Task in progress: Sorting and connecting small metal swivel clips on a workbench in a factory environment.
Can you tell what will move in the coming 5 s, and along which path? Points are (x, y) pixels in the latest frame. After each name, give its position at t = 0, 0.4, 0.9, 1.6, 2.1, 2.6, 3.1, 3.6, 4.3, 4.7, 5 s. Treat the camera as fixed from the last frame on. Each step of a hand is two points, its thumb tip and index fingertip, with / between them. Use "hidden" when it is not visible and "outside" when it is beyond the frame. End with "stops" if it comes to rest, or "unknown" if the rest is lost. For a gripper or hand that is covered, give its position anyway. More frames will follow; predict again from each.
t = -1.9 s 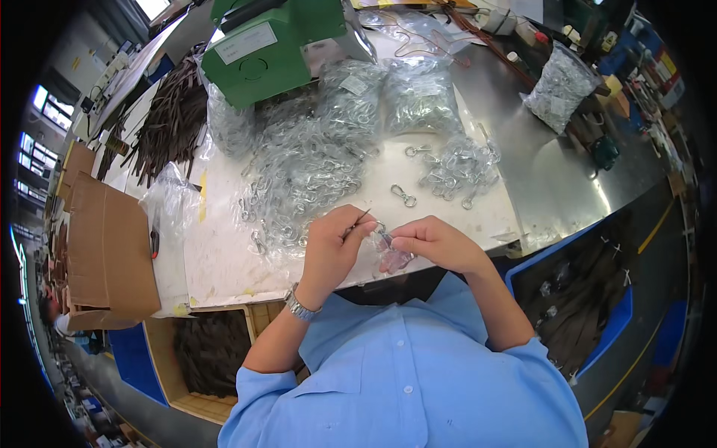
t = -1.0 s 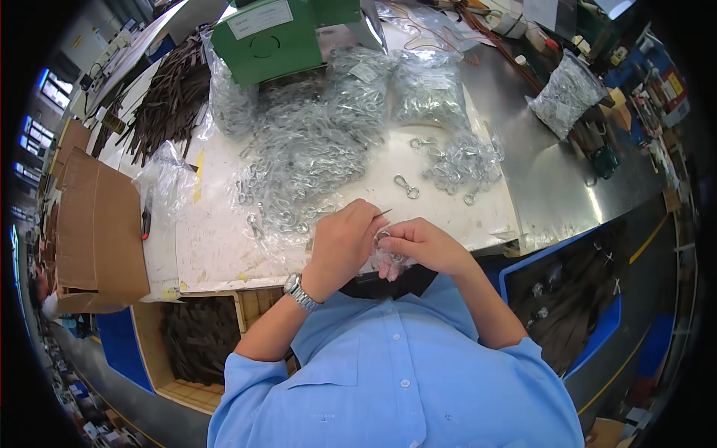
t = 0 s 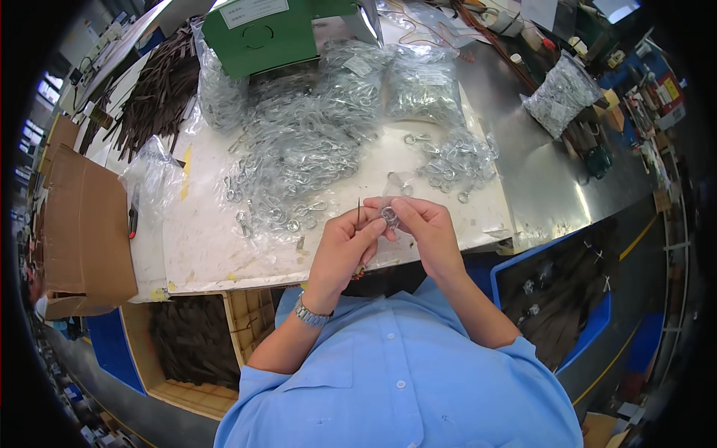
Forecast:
thin pointed metal tool: (358, 215) (350, 215) (332, 220) (352, 205) (341, 203) (332, 200) (324, 198) (330, 233) (332, 225) (332, 222) (335, 219)
swivel clip in clear plastic sleeve: (389, 212) (373, 222) (375, 212) (399, 204) (379, 246) (378, 244) hidden hidden hidden hidden hidden
swivel clip in clear plastic sleeve: hidden hidden hidden hidden hidden hidden hidden (362, 220) (379, 220) (378, 220) (381, 227)
left hand: (381, 222)/(388, 227) (366, 223)/(372, 223) (362, 214)/(370, 214) (370, 211)/(375, 210) (364, 256)/(389, 230) (367, 250)/(384, 230) (313, 210)/(315, 193) (358, 225)/(362, 203) (365, 231)/(365, 231) (359, 222)/(360, 224) (359, 223)/(360, 229)
right hand: (398, 200)/(376, 208) (416, 187)/(390, 195) (404, 192)/(379, 195) (405, 202)/(384, 204) (392, 241)/(391, 262) (387, 245)/(384, 266) (436, 209)/(411, 205) (380, 213)/(358, 222) (400, 197)/(394, 200) (385, 223)/(383, 215) (395, 237)/(387, 229)

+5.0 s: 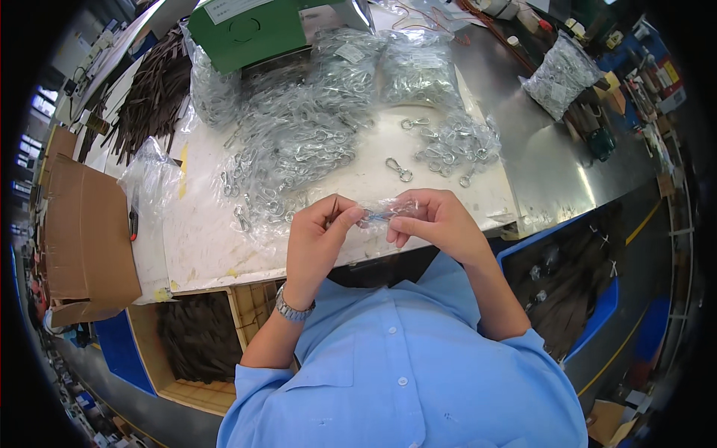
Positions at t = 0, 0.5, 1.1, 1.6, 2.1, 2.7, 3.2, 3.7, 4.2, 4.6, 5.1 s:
thin pointed metal tool: (333, 208) hidden hidden (346, 219) (317, 234) (341, 228) (361, 238) (381, 247) (305, 202) (319, 198) (335, 184)
swivel clip in clear plastic sleeve: (381, 214) (384, 240) (397, 198) (379, 219) (369, 219) (385, 208) (375, 244) (381, 246) hidden hidden hidden
left hand: (358, 211)/(359, 218) (368, 216)/(366, 216) (356, 205)/(358, 203) (368, 220)/(377, 228) (354, 220)/(364, 217) (373, 218)/(373, 221) (364, 240)/(390, 221) (364, 256)/(388, 232) (308, 216)/(308, 194) (310, 215)/(307, 206) (318, 200)/(316, 197)
right hand: (395, 224)/(387, 216) (379, 242)/(373, 251) (399, 185)/(373, 189) (398, 194)/(369, 205) (409, 184)/(378, 192) (390, 205)/(362, 203) (385, 258)/(376, 271) (388, 245)/(384, 267) (497, 149)/(457, 141) (386, 228)/(368, 232) (390, 233)/(376, 231)

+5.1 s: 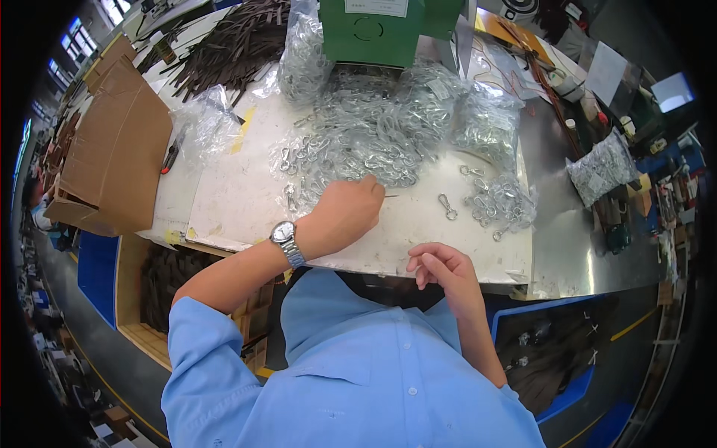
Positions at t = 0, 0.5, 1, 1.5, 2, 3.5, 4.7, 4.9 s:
thin pointed metal tool: (389, 196) (391, 220) (393, 204) (423, 241) (413, 246) (380, 236) (396, 244) (398, 245)
swivel clip in clear plastic sleeve: hidden (425, 235) (427, 234) (437, 264) (443, 237) (429, 235) (423, 249) (434, 245)
left hand: (368, 204)/(368, 201) (414, 230)/(412, 232) (411, 222)/(405, 226) (418, 235)/(413, 235) (429, 252)/(429, 261) (406, 237)/(403, 243) (403, 251)/(422, 237) (388, 249)/(407, 235)
right hand: (425, 256)/(411, 250) (417, 239)/(405, 244) (441, 245)/(436, 237) (421, 247)/(404, 260) (451, 222)/(419, 218) (441, 231)/(417, 224) (420, 261)/(423, 242) (427, 258)/(430, 240)

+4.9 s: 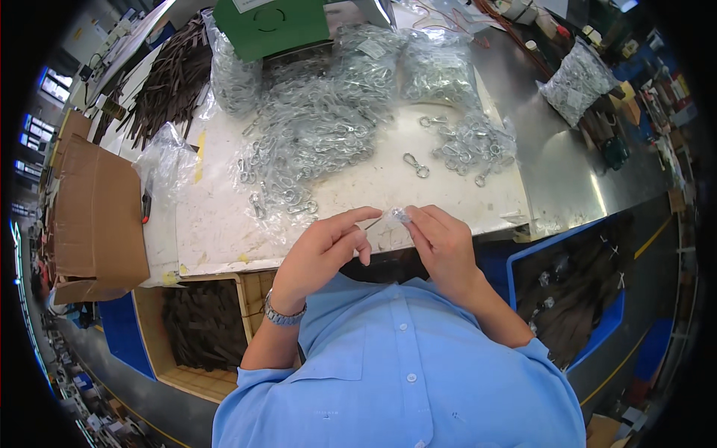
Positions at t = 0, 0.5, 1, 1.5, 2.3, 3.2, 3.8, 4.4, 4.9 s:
thin pointed metal tool: (372, 224) (341, 211) (315, 199) (304, 167) (340, 185) (368, 203) (373, 209) (364, 221) (338, 227)
swivel clip in clear plastic sleeve: (401, 216) (384, 220) (529, 134) (547, 131) stops
swivel clip in clear plastic sleeve: hidden hidden hidden (325, 188) (377, 207) (416, 187) (398, 208) (390, 221) (387, 206)
left hand: (361, 231)/(379, 211) (378, 228)/(393, 206) (307, 214)/(307, 198) (317, 183)/(323, 178) (360, 193)/(358, 197) (388, 208)/(393, 201) (396, 215)/(400, 220) (382, 225)/(390, 221) (371, 213)/(379, 204)
right hand: (407, 229)/(405, 209) (397, 233)/(393, 213) (467, 179)/(473, 154) (387, 209)/(379, 197) (390, 221)/(384, 224) (414, 186)/(395, 190) (415, 189)/(389, 186) (425, 179)/(405, 185) (419, 184)/(395, 185)

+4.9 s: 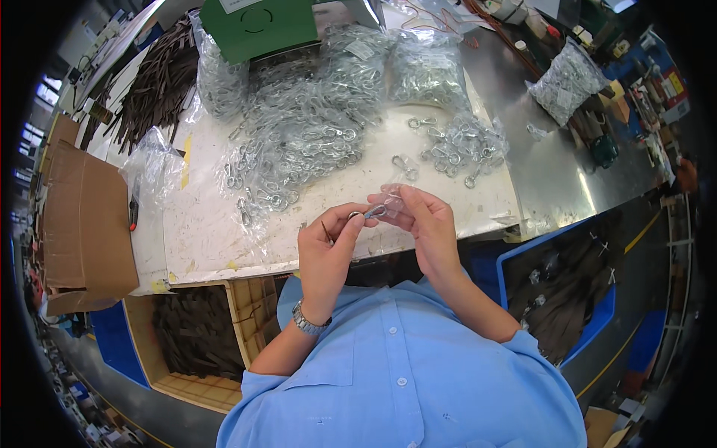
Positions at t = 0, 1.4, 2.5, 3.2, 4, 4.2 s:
thin pointed metal tool: (327, 233) (382, 220) hidden (323, 166) (337, 188) (348, 195)
swivel clip in clear plastic sleeve: (376, 211) (379, 226) hidden hidden hidden hidden
swivel clip in clear plastic sleeve: hidden hidden hidden (350, 183) (373, 217) (381, 217)
left hand: (361, 217)/(368, 208) (375, 234)/(393, 212) (290, 206)/(292, 198) (335, 178)/(338, 162) (359, 200)/(357, 205) (367, 207)/(363, 212)
right hand: (408, 188)/(385, 189) (389, 236)/(384, 217) (402, 220)/(399, 203) (369, 191)/(361, 177) (387, 225)/(388, 219) (385, 236)/(378, 225)

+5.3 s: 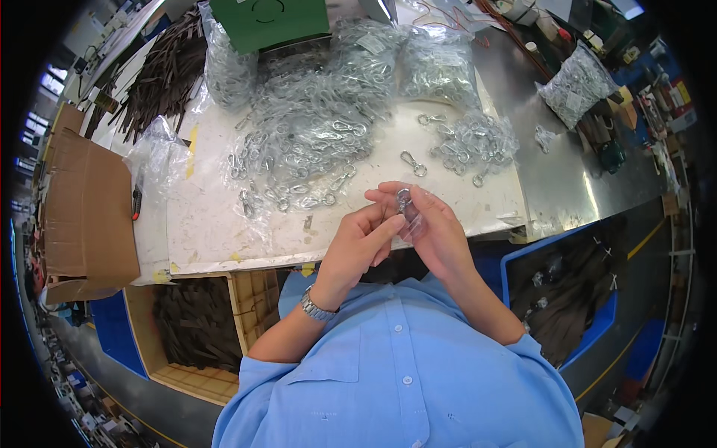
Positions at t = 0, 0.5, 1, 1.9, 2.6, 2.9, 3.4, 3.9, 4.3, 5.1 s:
thin pointed metal tool: hidden (367, 211) (376, 225) (353, 216) (360, 208) (370, 212) (387, 217) (355, 178) (353, 192) (323, 187)
swivel clip in clear plastic sleeve: (406, 208) (398, 209) (405, 215) (395, 215) (416, 200) (391, 227) (400, 222) hidden hidden hidden
swivel clip in clear plastic sleeve: (344, 177) (344, 177) (344, 177) (344, 177) (344, 177) (344, 177) (344, 177) (366, 173) (393, 189) (387, 197)
left hand: (401, 214)/(403, 227) (389, 217)/(392, 221) (401, 233)/(402, 239) (380, 225)/(384, 201) (380, 215)/(382, 186) (376, 230)/(395, 205) (377, 221)/(386, 201) (355, 188)/(359, 163) (375, 193)/(372, 178) (348, 190)/(358, 198)
right hand: (421, 186)/(385, 187) (417, 196)/(388, 194) (422, 193)/(391, 198) (426, 184)/(395, 181) (411, 202)/(392, 206) (400, 232)/(396, 222) (417, 218)/(416, 199) (416, 200)/(409, 189) (408, 186)/(395, 196) (409, 196)/(403, 212)

